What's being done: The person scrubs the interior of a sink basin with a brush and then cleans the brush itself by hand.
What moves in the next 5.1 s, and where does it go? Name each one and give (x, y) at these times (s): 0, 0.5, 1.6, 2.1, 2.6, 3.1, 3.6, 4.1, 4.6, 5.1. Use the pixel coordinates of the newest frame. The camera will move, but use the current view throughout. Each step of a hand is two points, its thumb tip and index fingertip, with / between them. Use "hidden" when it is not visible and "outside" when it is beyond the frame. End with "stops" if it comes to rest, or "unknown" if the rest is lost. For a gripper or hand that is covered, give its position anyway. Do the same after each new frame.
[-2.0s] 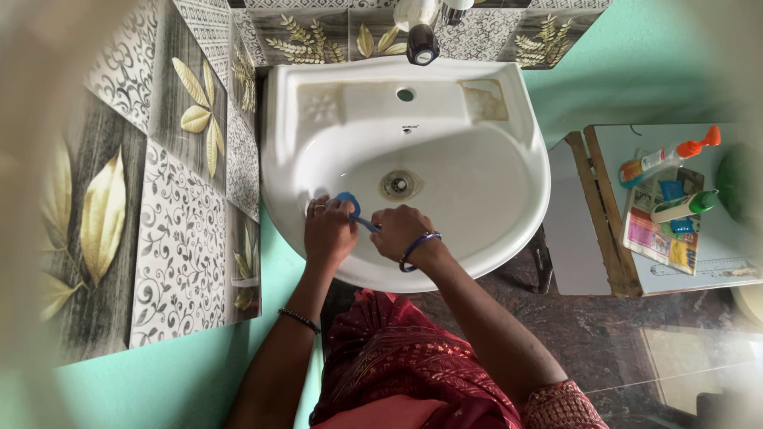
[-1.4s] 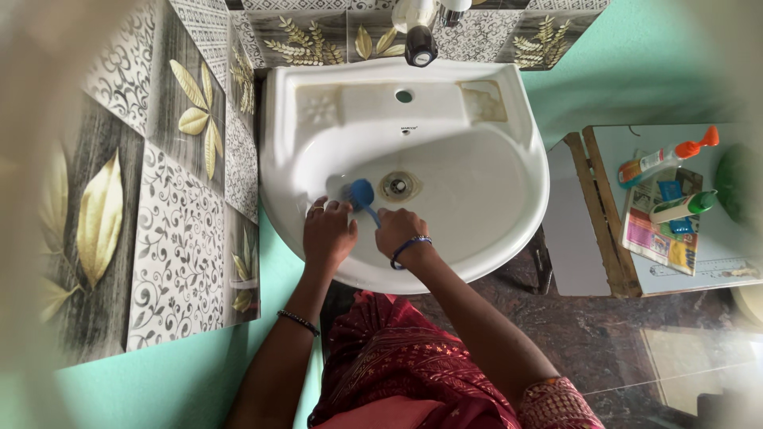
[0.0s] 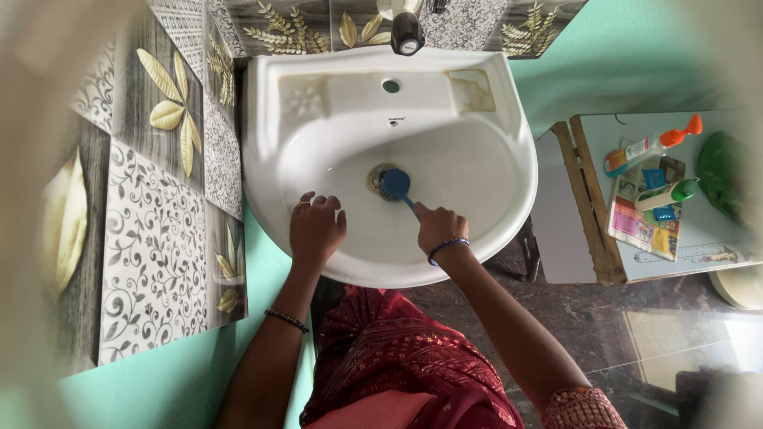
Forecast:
blue scrub brush: (410, 204) (405, 195) (402, 196) (412, 195) (415, 180) (397, 198) (418, 201) (393, 213) (379, 227) (458, 170)
left hand: (341, 213)/(336, 207) (342, 212)/(335, 208) (340, 211)/(334, 207) (341, 213)/(335, 210) (340, 214)/(333, 209) (340, 213)/(332, 208) (339, 214)/(332, 210) (339, 212)/(333, 208) (342, 202)/(327, 194) (340, 202)/(323, 190)
right hand: (429, 223)/(420, 209) (420, 215)/(410, 203) (433, 210)/(415, 198) (435, 200)/(436, 194) (436, 190)/(439, 184) (424, 206)/(428, 198) (440, 211)/(444, 203) (415, 223)/(418, 223) (400, 235)/(407, 236) (471, 182)/(476, 181)

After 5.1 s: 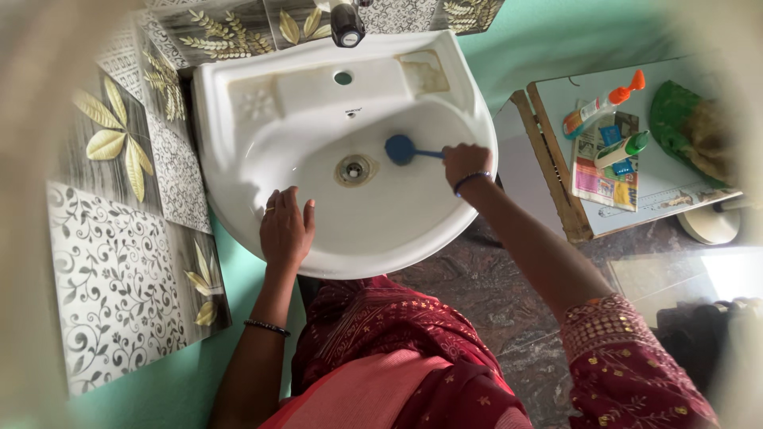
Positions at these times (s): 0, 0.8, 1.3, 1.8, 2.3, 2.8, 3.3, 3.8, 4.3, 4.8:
blue scrub brush: (429, 154) (418, 185) (358, 173) (409, 144) (415, 129) (395, 149) (393, 126) (338, 118) (316, 90) (313, 81)
left hand: (311, 201)/(293, 191) (311, 204)/(296, 197) (313, 201)/(302, 201) (317, 208)/(305, 208) (315, 207)/(309, 207) (309, 202)/(307, 202) (308, 200)/(305, 200) (326, 212)/(303, 178) (302, 196)/(284, 172) (304, 201)/(291, 187)
right hand: (443, 165)/(449, 163) (440, 192)/(441, 190) (385, 174)/(379, 170) (429, 146)/(434, 143) (443, 133)/(450, 131) (418, 152)/(427, 156) (424, 134)/(435, 147) (369, 144)/(366, 132) (343, 112)/(340, 102) (329, 102)/(337, 103)

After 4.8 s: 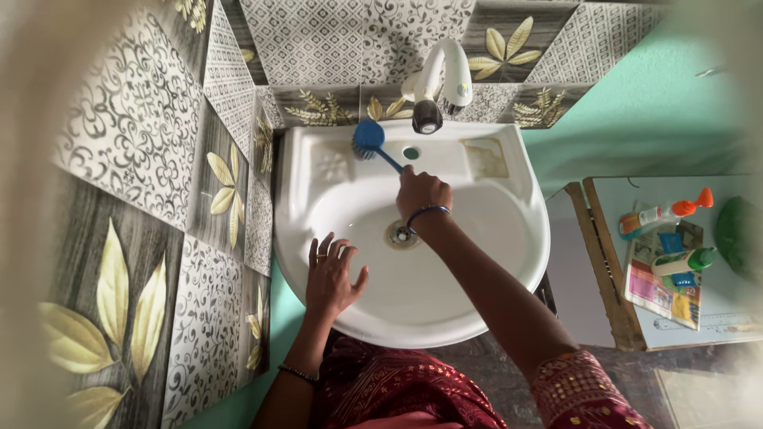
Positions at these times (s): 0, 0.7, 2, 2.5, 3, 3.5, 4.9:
blue scrub brush: (389, 160) (339, 172) (436, 148) (417, 147) (521, 164) (513, 199) (464, 163)
left hand: (362, 267)/(352, 252) (359, 266)/(351, 260) (358, 265)/(352, 262) (358, 265)/(352, 262) (359, 266)/(353, 262) (356, 266)/(351, 263) (454, 191)/(460, 181)
right hand: (402, 180)/(408, 180) (352, 191)/(361, 188) (465, 168)/(469, 163) (444, 166)/(447, 159) (533, 187)/(541, 187) (523, 225)/(527, 231) (461, 173)/(455, 176)

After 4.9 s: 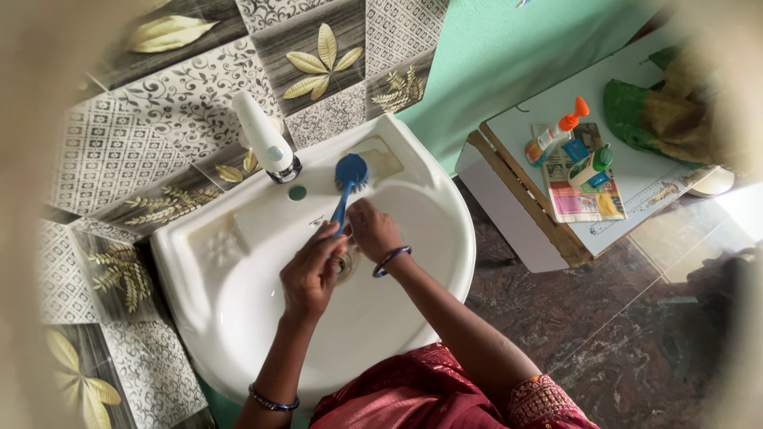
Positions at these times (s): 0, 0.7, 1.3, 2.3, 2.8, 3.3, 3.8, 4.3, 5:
blue scrub brush: (343, 201) (359, 179) (375, 172) (453, 250) (440, 294) (441, 287) (428, 300) hidden hidden
left hand: (340, 246)/(341, 234) (328, 200)/(330, 196) (352, 195)/(359, 178) (429, 275)/(432, 274) (406, 296)/(412, 292) (415, 302)/(410, 280) (412, 306)/(415, 290) (417, 299)/(413, 282) (385, 318)/(383, 302)
right hand: (349, 208)/(348, 208) (340, 178)/(351, 188) (353, 174)/(362, 178) (431, 224)/(435, 240) (413, 276)/(419, 287) (411, 269)/(416, 274) (398, 294)/(396, 287) (379, 306)/(376, 295) (340, 325)/(339, 308)

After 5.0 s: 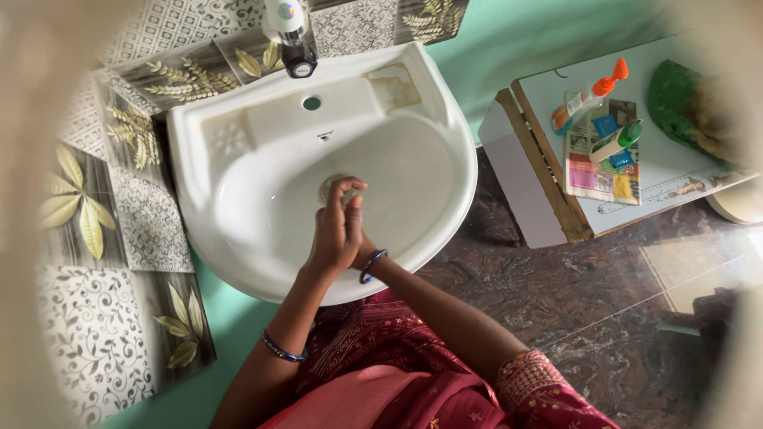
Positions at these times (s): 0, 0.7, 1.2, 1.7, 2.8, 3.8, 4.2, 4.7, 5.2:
left hand: (355, 199)/(358, 189) (339, 208)/(348, 206) (334, 224)/(346, 225) (263, 235)/(285, 237) (228, 260)/(242, 256) (278, 266)/(300, 267) (301, 272)/(312, 270) (314, 266)/(322, 268) (264, 249)/(287, 255)
right hand: (323, 239)/(326, 224) (305, 243)/(313, 233) (313, 248)/(319, 240) (291, 257)/(291, 248) (260, 266)/(261, 254) (314, 261)/(317, 255) (315, 276)/(315, 266) (319, 275)/(319, 265) (310, 268)/(316, 255)

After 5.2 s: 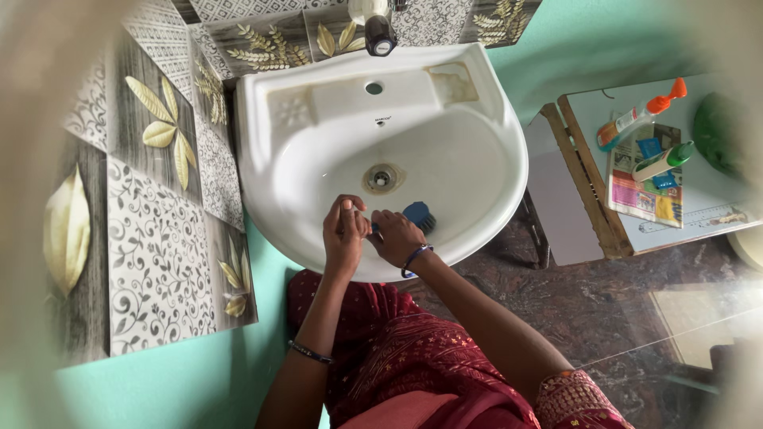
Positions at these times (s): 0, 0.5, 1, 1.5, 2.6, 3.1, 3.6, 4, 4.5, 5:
blue scrub brush: (391, 224) (383, 225) (365, 223) (361, 227) (373, 210) (389, 188) (364, 180) (401, 159) (425, 149) (367, 162)
left hand: (348, 199)/(365, 209) (338, 189)/(355, 201) (334, 185)/(350, 200) (388, 189)/(394, 191) (408, 234)/(402, 231) (343, 207)/(335, 206) (338, 204)/(327, 201) (333, 205)/(326, 201) stops
right hand: (369, 235)/(374, 224) (365, 234)/(371, 232) (347, 233)/(347, 226) (357, 231)/(358, 225) (387, 217)/(381, 225) (399, 215)/(398, 217) (391, 209)/(392, 196) (418, 192)/(421, 184) (439, 178)/(441, 176) (386, 188)/(389, 182)

